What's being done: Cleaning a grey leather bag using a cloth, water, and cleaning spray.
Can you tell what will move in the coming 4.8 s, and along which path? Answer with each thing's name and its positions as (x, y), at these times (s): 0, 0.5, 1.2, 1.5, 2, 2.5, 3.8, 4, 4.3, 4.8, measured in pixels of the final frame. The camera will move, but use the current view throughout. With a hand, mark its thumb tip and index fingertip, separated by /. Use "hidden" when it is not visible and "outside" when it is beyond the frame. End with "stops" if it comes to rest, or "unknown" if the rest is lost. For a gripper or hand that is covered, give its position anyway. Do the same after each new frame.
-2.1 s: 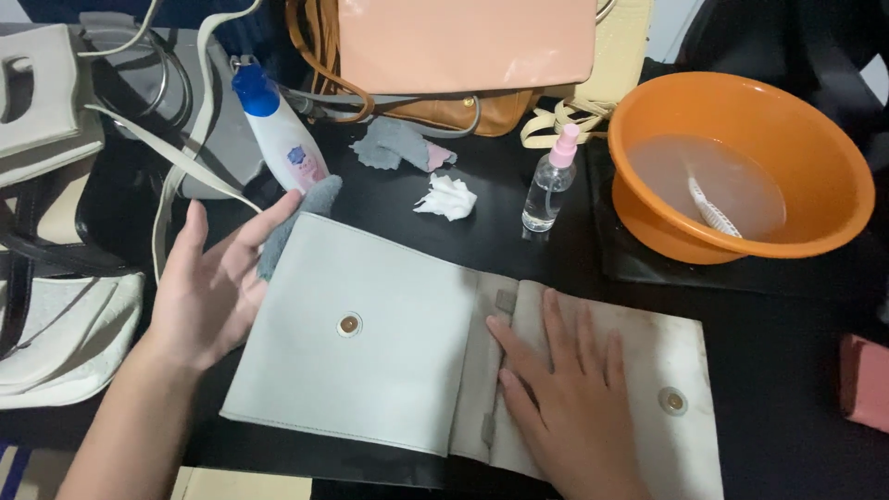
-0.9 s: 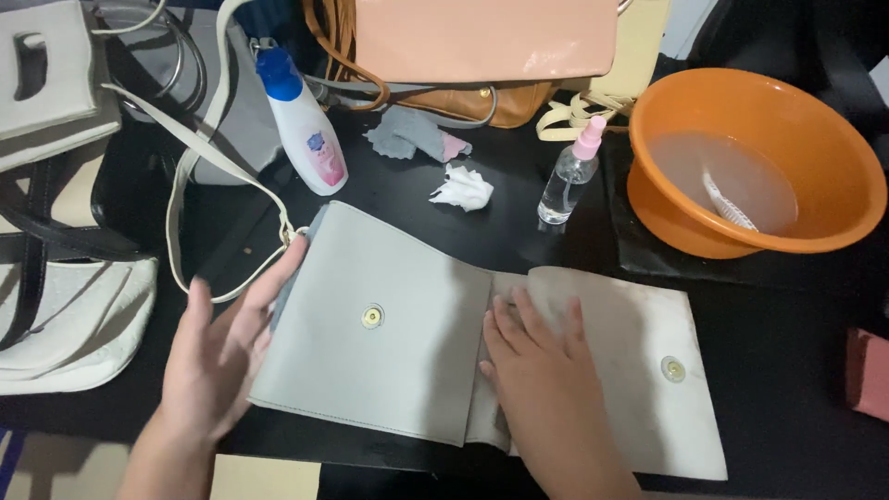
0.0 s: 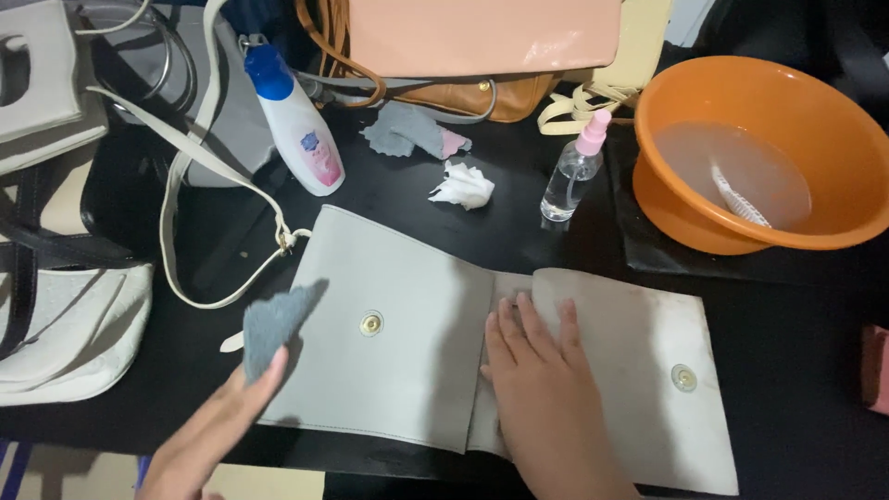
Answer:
grey and green cloth: (278, 322) (214, 460) (329, 241) (302, 339) (353, 361) (413, 388) (429, 166) (420, 185) (410, 201) (410, 201)
left hand: (250, 463)/(284, 354) (215, 451)/(225, 461) (297, 317)/(336, 271) (217, 434)/(282, 380) (324, 484)/(315, 464) (419, 329)/(464, 345) (431, 130)/(449, 165) (421, 141)/(434, 176) (417, 165)/(446, 172) (374, 328)/(388, 277)
right hand: (486, 366)/(493, 319) (485, 364)/(491, 317) (486, 369)/(488, 319) (487, 369)/(489, 319) (488, 365)/(486, 319) (506, 372)/(494, 340) (515, 387)/(504, 357) (515, 386)/(502, 356) (508, 386)/(496, 354) (508, 376)/(491, 354)

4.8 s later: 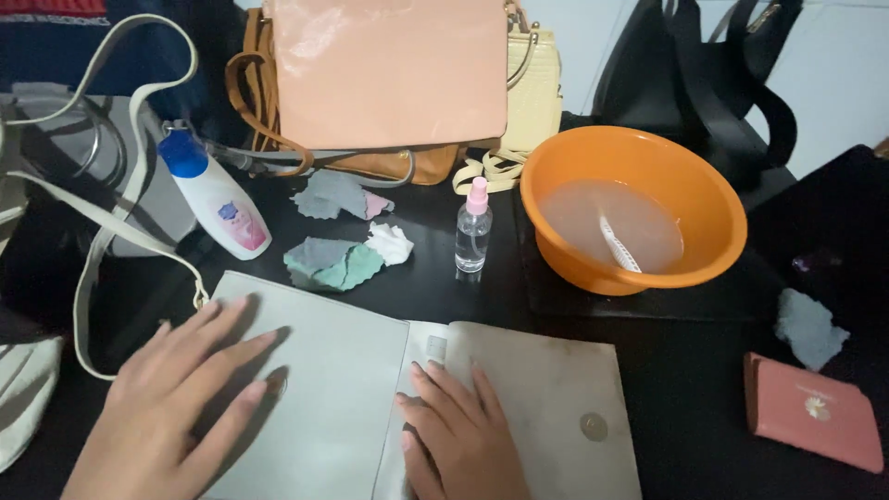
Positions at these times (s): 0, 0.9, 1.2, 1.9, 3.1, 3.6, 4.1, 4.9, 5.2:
grey leather flap bag: (389, 410) (385, 412) (375, 411) (331, 424) (312, 440) (308, 460) (310, 426) (321, 426) (324, 424)
clear spray bottle with pink top: (472, 229) (472, 229) (472, 229) (368, 226) (259, 345) (259, 412) (249, 444) (299, 327) (318, 307)
left hand: (264, 390)/(282, 338) (240, 393)/(259, 341) (234, 406)/(240, 342) (145, 439)/(145, 347) (33, 452)/(140, 353) (13, 464)/(143, 353) (3, 468)/(147, 354) (4, 466)/(152, 355) (8, 463)/(163, 357)
right hand: (409, 430)/(396, 409) (396, 433)/(391, 384) (438, 273)/(493, 183) (317, 248)/(355, 87) (259, 361)/(197, 329) (263, 419)/(193, 403) (260, 457)/(191, 446) (316, 338)/(272, 319) (335, 325)/(297, 308)

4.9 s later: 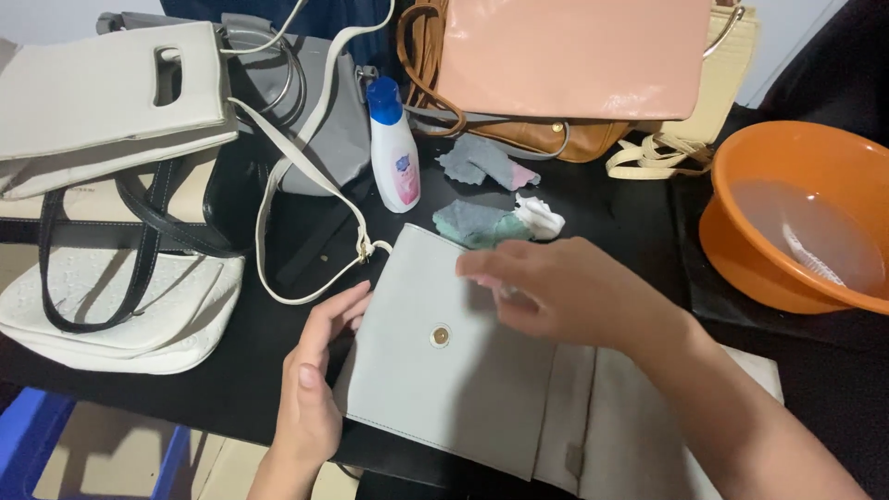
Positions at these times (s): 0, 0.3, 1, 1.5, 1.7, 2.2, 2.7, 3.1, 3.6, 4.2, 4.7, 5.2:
grey leather flap bag: (545, 389) (546, 388) (549, 413) (548, 395) (549, 384) stops
clear spray bottle with pink top: (500, 287) (519, 271) (476, 357) (465, 315) (551, 206) (617, 201) stops
grey and pink cloth: (485, 162) (485, 162) (485, 162) (485, 162) (485, 162) (485, 162) (485, 162) (485, 162) (473, 156) (530, 147) (650, 238) outside
left hand: (304, 367)/(366, 289) (309, 365)/(375, 293) (314, 363)/(376, 292) (335, 347)/(377, 298) (350, 334)/(382, 307) (348, 323)/(377, 304) (349, 324)/(381, 308) (349, 326)/(378, 308) (350, 334)/(375, 308) (338, 326)/(354, 296) (346, 335)/(367, 308) (341, 332)/(365, 307)
right hand: (507, 301)/(467, 274) (528, 291)/(485, 268) (491, 376)/(431, 359) (476, 335)/(408, 280) (521, 229)/(515, 169) (592, 186)/(615, 158) (613, 164)/(647, 113) (610, 169)/(620, 120) (502, 186)/(488, 185) (564, 130)/(577, 101) (662, 225)/(652, 198) outside

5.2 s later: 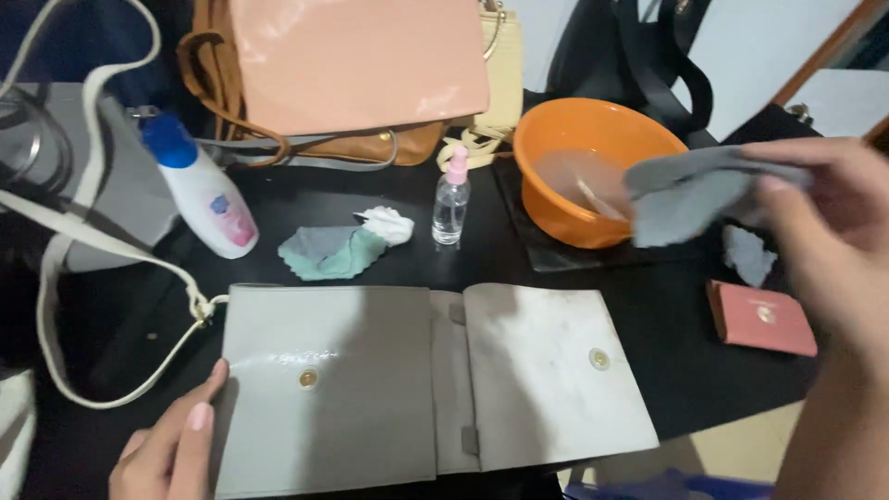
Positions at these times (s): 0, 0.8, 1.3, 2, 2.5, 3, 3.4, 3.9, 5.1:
grey and pink cloth: (702, 192) (674, 300) stops
small crumpled grey cloth: (749, 256) (741, 216) (393, 297) (370, 401) (382, 466) (356, 287) (226, 326) (369, 368) (408, 464)
left hand: (196, 414)/(223, 374) (197, 413)/(226, 372) (217, 422)/(230, 372) (225, 413)/(237, 370) (226, 411)/(236, 368) (220, 415)/(236, 370) (212, 415)/(234, 372) (200, 411)/(238, 370) (175, 417)/(231, 367)
right hand: (759, 177)/(746, 153) (734, 237)/(728, 229) (415, 310)/(393, 294) (395, 414)/(365, 401) (412, 465)/(375, 483) (374, 308)/(340, 287) (225, 327)/(241, 339) (384, 374)/(357, 377) (420, 439)/(407, 489)

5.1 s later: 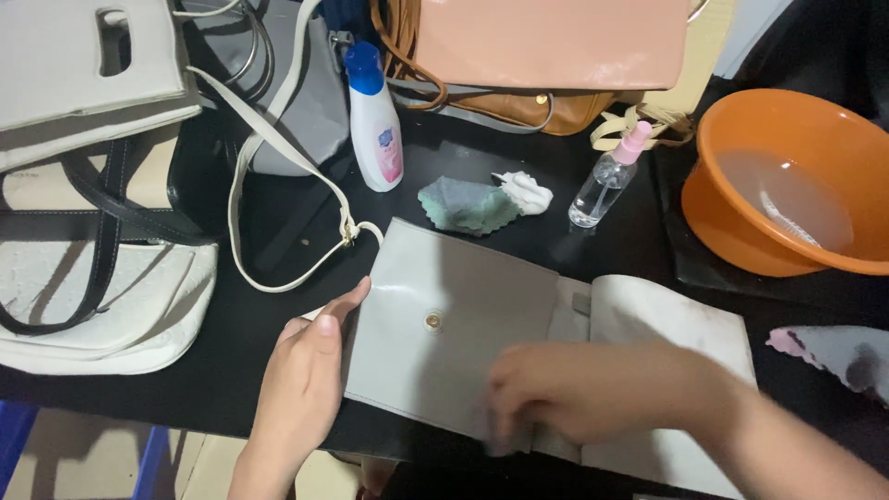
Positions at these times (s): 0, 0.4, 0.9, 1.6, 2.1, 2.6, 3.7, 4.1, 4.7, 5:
grey and pink cloth: (838, 356) (838, 356) (838, 356) (838, 356) (838, 356) (838, 356) (874, 377) (814, 379) (545, 279) (497, 356)
small crumpled grey cloth: (500, 428) (405, 260) (484, 379) (359, 256) (512, 438) (443, 308) (709, 277) stops
left hand: (325, 316)/(366, 287) (321, 314)/(365, 286) (327, 312)/(368, 288) (330, 315)/(366, 295) (318, 309)/(367, 287) (323, 311)/(369, 286) (325, 292)/(331, 319) (317, 338)/(344, 292) (317, 309)/(363, 288) (348, 316)/(368, 286)
right hand: (529, 409)/(506, 451) (454, 271)/(408, 290) (528, 419)/(508, 411) (405, 269)/(395, 278) (548, 407)/(520, 427) (488, 293)/(471, 306) outside (884, 387)/(772, 304) (541, 362)/(490, 289) (570, 295)/(577, 305)

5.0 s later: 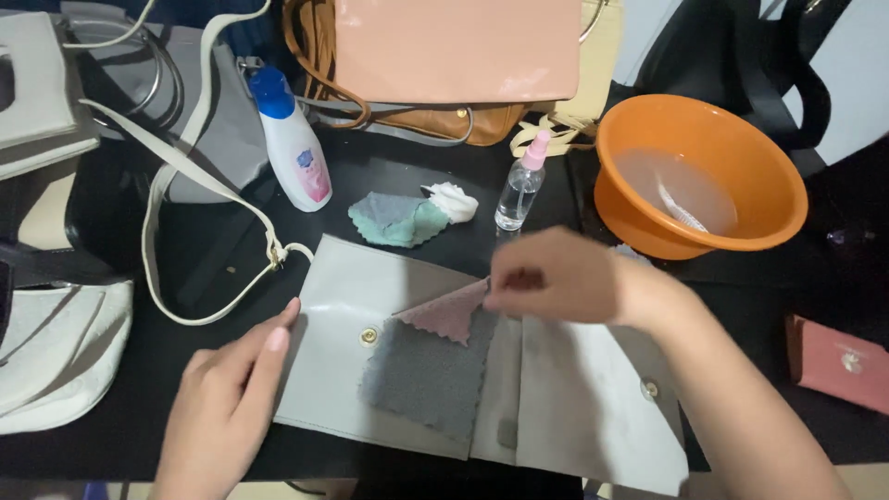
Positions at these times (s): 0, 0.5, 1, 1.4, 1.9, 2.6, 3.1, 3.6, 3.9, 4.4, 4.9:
grey leather flap bag: (479, 368) (471, 376) (473, 370) (475, 370) (477, 372) (461, 363) (459, 357) (461, 354) (458, 355) (464, 355) (458, 359)
grey and pink cloth: (431, 364) (421, 317) (439, 346) (430, 372) (437, 363) (417, 317) (360, 301) (330, 307) (349, 302) (418, 357) (323, 357)
left hand: (276, 342)/(299, 309) (486, 340)/(494, 293) (489, 346)/(484, 286) (484, 395)/(480, 330) (490, 365)/(483, 305) (471, 319)/(460, 267) (410, 305)/(398, 247) (372, 292)/(320, 243) (430, 292)/(361, 251) (474, 394)/(454, 327) (373, 348)/(308, 286)
right hand: (492, 298)/(500, 307) (496, 253)/(470, 243) (493, 259)/(481, 265) (491, 263)/(479, 269) (488, 275)/(485, 289) (492, 259)/(473, 253) (483, 270)/(469, 269) (470, 275)/(460, 271) (471, 276)/(461, 274) (470, 288)/(462, 281) (467, 291)/(459, 283)

